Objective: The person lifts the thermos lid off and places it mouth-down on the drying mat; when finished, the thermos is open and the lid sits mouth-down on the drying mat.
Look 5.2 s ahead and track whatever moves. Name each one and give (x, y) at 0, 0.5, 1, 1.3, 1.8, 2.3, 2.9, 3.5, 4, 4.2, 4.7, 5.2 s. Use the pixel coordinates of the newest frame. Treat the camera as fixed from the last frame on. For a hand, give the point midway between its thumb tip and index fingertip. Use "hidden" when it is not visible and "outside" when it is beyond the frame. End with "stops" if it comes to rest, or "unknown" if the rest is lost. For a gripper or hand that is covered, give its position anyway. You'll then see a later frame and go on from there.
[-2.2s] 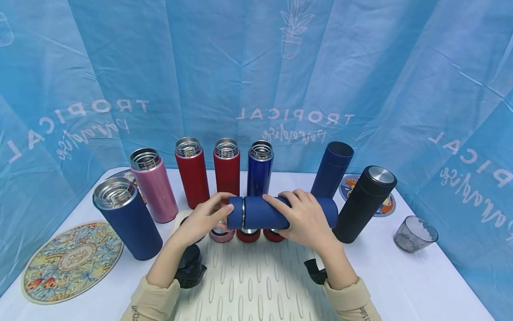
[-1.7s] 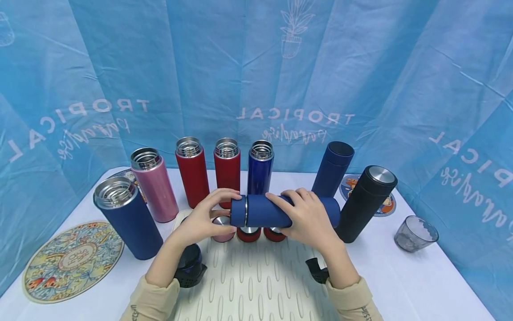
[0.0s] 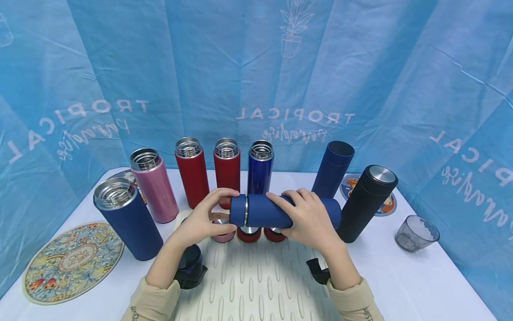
matte blue thermos: (291, 211) (291, 211) (292, 212) (291, 212) (290, 211) (287, 196) (298, 174) (290, 176) stops
blue thermos lid: (237, 210) (236, 212) (237, 210) (236, 211) (232, 208) (231, 209) (233, 211) (233, 212) (235, 213) (235, 214) (229, 226) (223, 253)
left hand: (233, 209) (232, 203) (235, 212) (234, 209) (229, 203) (228, 203) (229, 205) (231, 205) (231, 207) (232, 208) (229, 225) (224, 251)

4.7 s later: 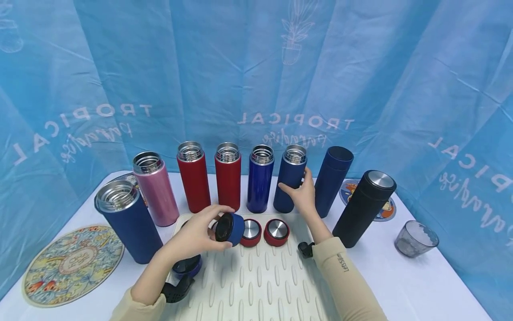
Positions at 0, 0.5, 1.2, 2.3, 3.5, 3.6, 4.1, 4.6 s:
blue thermos lid: (229, 229) (223, 256) stops
matte blue thermos: (329, 185) (329, 185) (329, 185) (329, 184) (326, 181) (324, 180) (312, 188) (300, 198)
blue thermos lid: (339, 158) (339, 158) (339, 158) (340, 157) (334, 151) (333, 150) (306, 159) (275, 177)
left hand: (229, 228) (224, 254) (225, 255) (218, 257) stops
right hand: (286, 173) (286, 173) (287, 173) (324, 171) (320, 169) (318, 169) (302, 177) (285, 190)

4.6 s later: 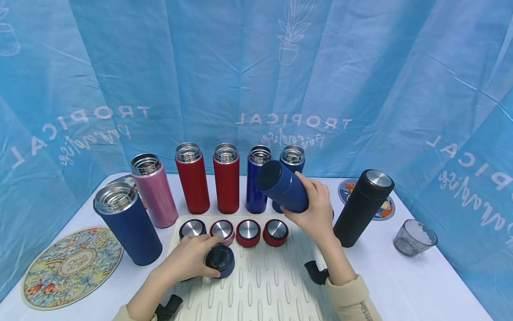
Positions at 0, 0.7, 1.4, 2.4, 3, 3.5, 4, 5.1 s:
matte blue thermos: (297, 198) (298, 204) (295, 209) (288, 214) stops
blue thermos lid: (273, 177) (259, 189) (246, 205) (236, 217) (234, 217) (240, 213) stops
left hand: (218, 257) (217, 245) (232, 211) (232, 217) (230, 209) (235, 211) (231, 208) (232, 207)
right hand: (284, 190) (277, 197) (270, 208) (261, 216) stops

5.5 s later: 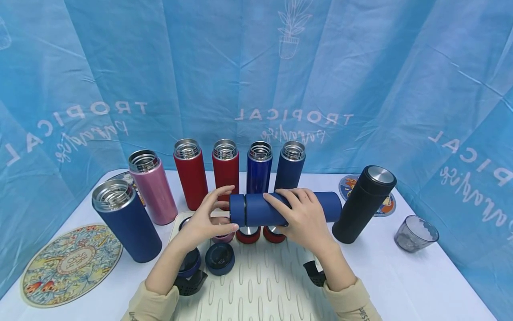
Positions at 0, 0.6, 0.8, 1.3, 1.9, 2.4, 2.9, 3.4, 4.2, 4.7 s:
matte blue thermos: (293, 209) (293, 209) (293, 209) (293, 208) (292, 209) (293, 208) (291, 208) (290, 207) (295, 191) (321, 178)
blue thermos lid: (237, 210) (238, 210) (236, 210) (237, 210) (236, 212) (237, 210) (235, 210) (232, 211) stops
left hand: (231, 205) (230, 205) (230, 204) (232, 210) (230, 203) (233, 212) (231, 205) (229, 201) (222, 198) (226, 201)
right hand: (264, 211) (264, 210) (264, 211) (264, 211) (263, 211) (265, 211) (264, 210) (263, 210) (285, 189) (316, 172)

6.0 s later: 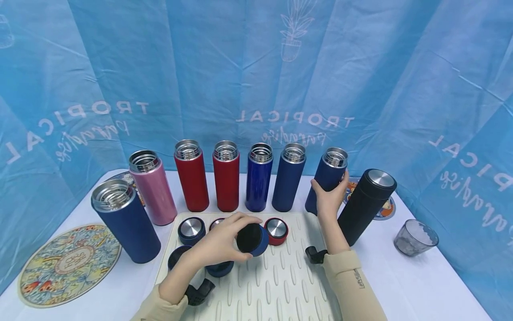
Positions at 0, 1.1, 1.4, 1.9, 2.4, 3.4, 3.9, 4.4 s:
blue thermos lid: (252, 240) (253, 255) (253, 257) (252, 261) stops
black thermos: (358, 215) (358, 215) (358, 215) (356, 216) (357, 216) (352, 210) (326, 204) (301, 202)
black thermos lid with steel top: (378, 184) (378, 184) (378, 184) (378, 184) (379, 184) (361, 178) (317, 178) (274, 192)
left hand: (252, 237) (252, 254) (252, 255) (251, 259) (251, 260) (249, 253) (241, 237) (233, 229)
right hand: (324, 173) (386, 175) (385, 183) (360, 198) (354, 200) (341, 197) (313, 196) (290, 201)

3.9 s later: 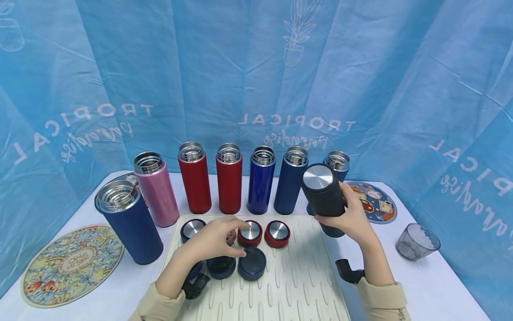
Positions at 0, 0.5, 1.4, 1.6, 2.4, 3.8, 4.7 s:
black thermos: (328, 207) (303, 204) (295, 218) (295, 219) (293, 217) (293, 214) (296, 213)
black thermos lid with steel top: (319, 181) (277, 194) (244, 219) (242, 220) stops
left hand: (243, 239) (236, 230) (236, 216) (236, 220) (233, 216) (231, 208) (233, 209)
right hand: (315, 198) (292, 203) (267, 217) stops

